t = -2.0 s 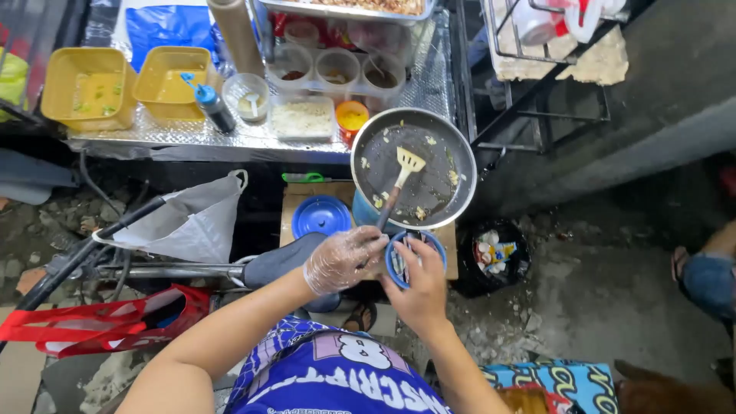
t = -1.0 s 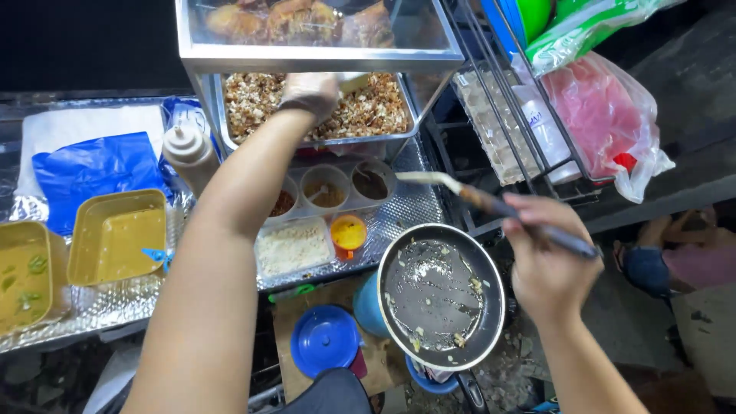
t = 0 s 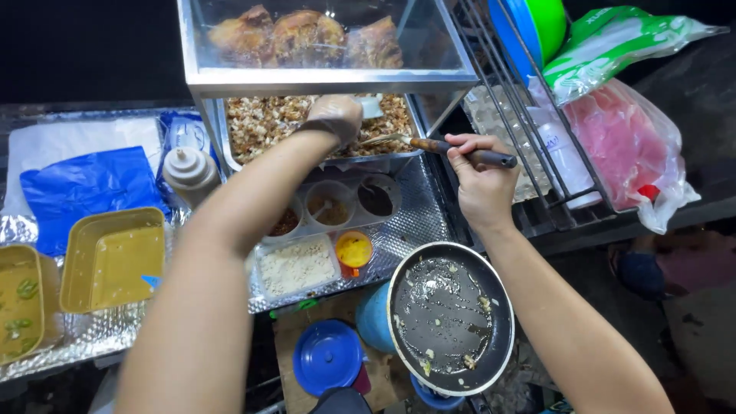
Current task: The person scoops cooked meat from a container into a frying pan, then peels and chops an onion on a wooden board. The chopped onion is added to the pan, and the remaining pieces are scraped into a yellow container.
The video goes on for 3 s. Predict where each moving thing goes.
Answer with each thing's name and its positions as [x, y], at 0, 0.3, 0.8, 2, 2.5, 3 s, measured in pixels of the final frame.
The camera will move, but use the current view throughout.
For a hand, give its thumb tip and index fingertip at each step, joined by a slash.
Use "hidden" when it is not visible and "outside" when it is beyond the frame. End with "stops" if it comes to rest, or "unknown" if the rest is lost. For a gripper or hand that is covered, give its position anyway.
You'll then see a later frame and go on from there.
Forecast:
slotted spatula with dark handle: [435, 146] [425, 144] [404, 122] [481, 173] [593, 381] outside
small white scoop: [368, 107] [347, 97] [366, 121] [332, 97] [463, 260] [458, 324]
left hand: [364, 123]/[354, 124] [346, 121]/[338, 121] [355, 126]/[353, 127] [326, 132]/[296, 120] [444, 257]/[431, 267] [425, 325]/[435, 314]
right hand: [447, 144]/[458, 156] [429, 149]/[443, 155] [399, 121]/[411, 128] [523, 167]/[512, 170] outside outside

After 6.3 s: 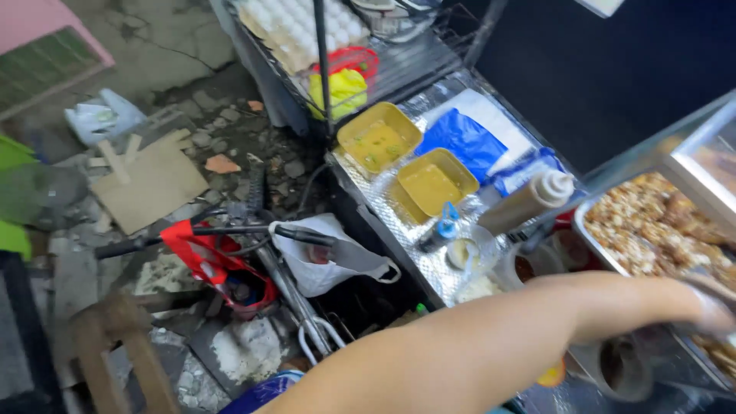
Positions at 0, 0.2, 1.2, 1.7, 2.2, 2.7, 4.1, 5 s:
small white scoop: hidden [718, 317] [723, 321] [728, 324] outside outside [664, 259] hidden
left hand: [521, 157]/[539, 151] outside [698, 301]/[674, 307] [700, 312]/[701, 311] [712, 323]/[678, 309] outside [637, 240]/[630, 237] outside

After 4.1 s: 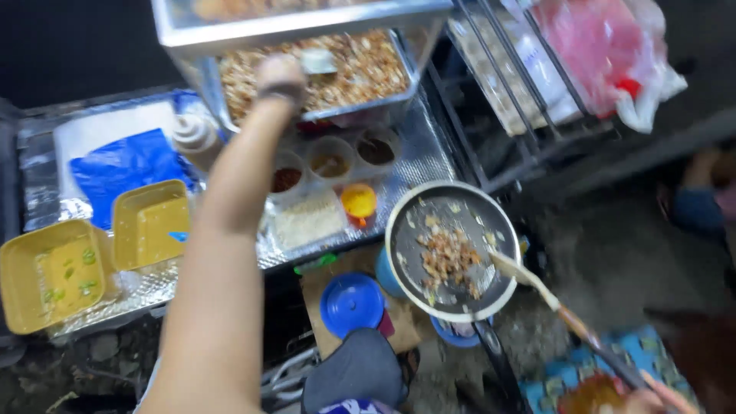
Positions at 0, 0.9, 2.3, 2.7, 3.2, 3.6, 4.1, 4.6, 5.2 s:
slotted spatula with dark handle: [572, 322] [472, 251] [444, 259] [439, 260] [497, 348] [433, 252] [430, 266] [437, 349] [423, 343]
left hand: [293, 72]/[291, 74] [531, 293]/[523, 290] [523, 287]/[516, 289] [527, 272]/[517, 270] outside/[549, 394] [486, 299]/[486, 285] [466, 323]/[461, 321] [465, 411]/[463, 408] [457, 412]/outside
right hand: [635, 393]/[636, 393] [504, 370]/[478, 368] [495, 361]/[482, 376] [493, 360]/[481, 377] [490, 358]/[479, 376] [493, 359]/[480, 377] [487, 359]/[473, 374] [490, 358]/[473, 373] [470, 364]/[451, 375]

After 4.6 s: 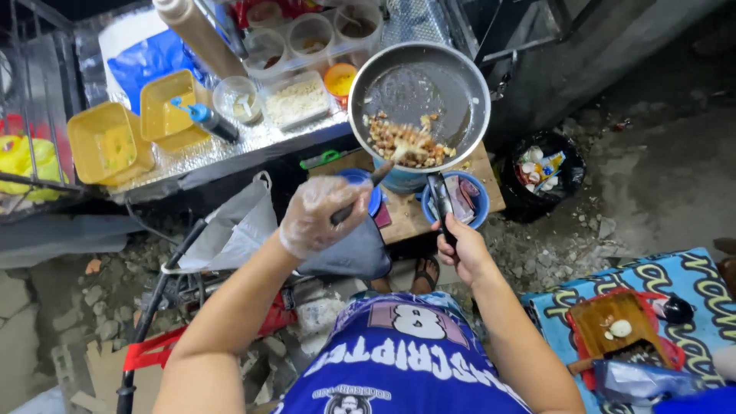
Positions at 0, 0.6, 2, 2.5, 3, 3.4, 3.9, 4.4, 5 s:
slotted spatula with dark handle: [376, 177] [357, 164] [391, 115] [391, 115] [391, 115] hidden hidden hidden hidden
round blue lid: [363, 191] [363, 191] [363, 191] [395, 219] [426, 246] [450, 199] stops
clear bluish plastic bag: [646, 381] [646, 381] [646, 381] [646, 381] [646, 381] [646, 381] [644, 378] [717, 374] [699, 341]
left hand: [367, 197]/[367, 196] [348, 184]/[345, 188] [359, 181]/[356, 174] [338, 183]/[337, 177] [425, 246]/[425, 243] [457, 206]/[464, 196] [530, 293]/[532, 288] [570, 364]/[571, 351] [579, 358]/[579, 346]
right hand: [451, 212]/[435, 227] [428, 214]/[411, 225] [432, 202]/[439, 196] [442, 213]/[440, 212] [466, 238]/[461, 254] [505, 246]/[509, 245] [599, 356]/[635, 388] [676, 386]/[688, 384] [598, 324]/[617, 313]

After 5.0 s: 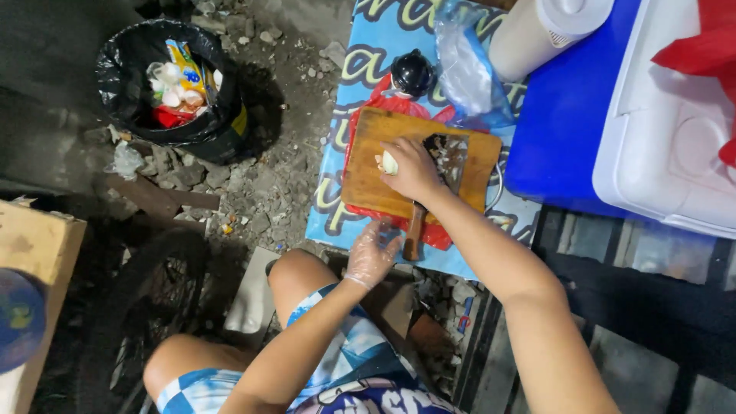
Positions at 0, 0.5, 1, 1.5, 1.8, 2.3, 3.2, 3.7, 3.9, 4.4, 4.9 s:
onion: [390, 162] [406, 219] [379, 259] [383, 259] [381, 259] [387, 264] [383, 271] [383, 282] [380, 284] [388, 287] [366, 299]
left hand: [400, 240]/[390, 224] [422, 231]/[413, 200] [393, 260]/[392, 235] [395, 274]/[400, 252] [394, 273]/[399, 250] [390, 280]/[396, 256] [381, 282]/[390, 263] [389, 299]/[399, 273] [378, 297]/[391, 267] [386, 287]/[382, 254] [361, 294]/[377, 260]
right hand: [381, 177]/[380, 143] [430, 226]/[422, 202] [389, 282]/[391, 274] [397, 274]/[398, 277] [403, 272]/[402, 274] [400, 295]/[400, 295] [394, 306]/[396, 304] [396, 293]/[407, 298] [403, 293]/[408, 295] [401, 299]/[406, 300] [421, 283]/[423, 282]

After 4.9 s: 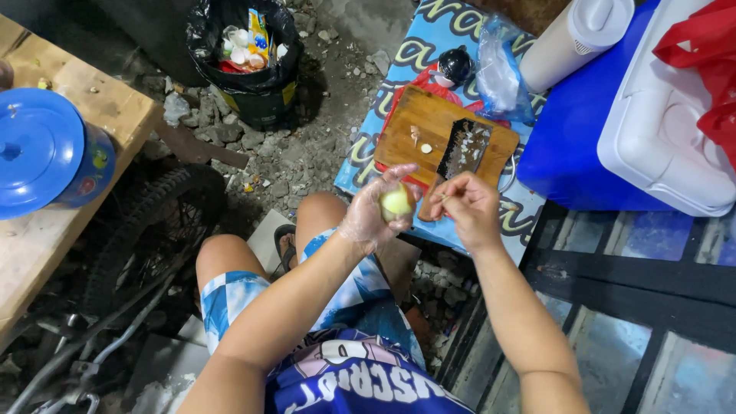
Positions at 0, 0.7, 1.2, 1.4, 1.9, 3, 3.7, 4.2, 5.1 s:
onion: [396, 202] [370, 196] [369, 197] [365, 199] [372, 204] [367, 214] [367, 222] [374, 220] [377, 217]
left hand: [397, 187]/[413, 168] [366, 174]/[372, 177] [366, 179]/[373, 182] [364, 181]/[369, 187] [376, 188]/[384, 192] [374, 183]/[398, 181] [377, 195]/[402, 190] [376, 181]/[396, 193] [382, 184]/[393, 201]
right hand: [444, 198]/[447, 195] [379, 208]/[383, 200] [383, 204]/[384, 200] [378, 209]/[379, 207] [387, 211]/[389, 216] [417, 190]/[432, 189] [389, 210]/[391, 210] [405, 196]/[407, 200] [388, 207]/[388, 212]

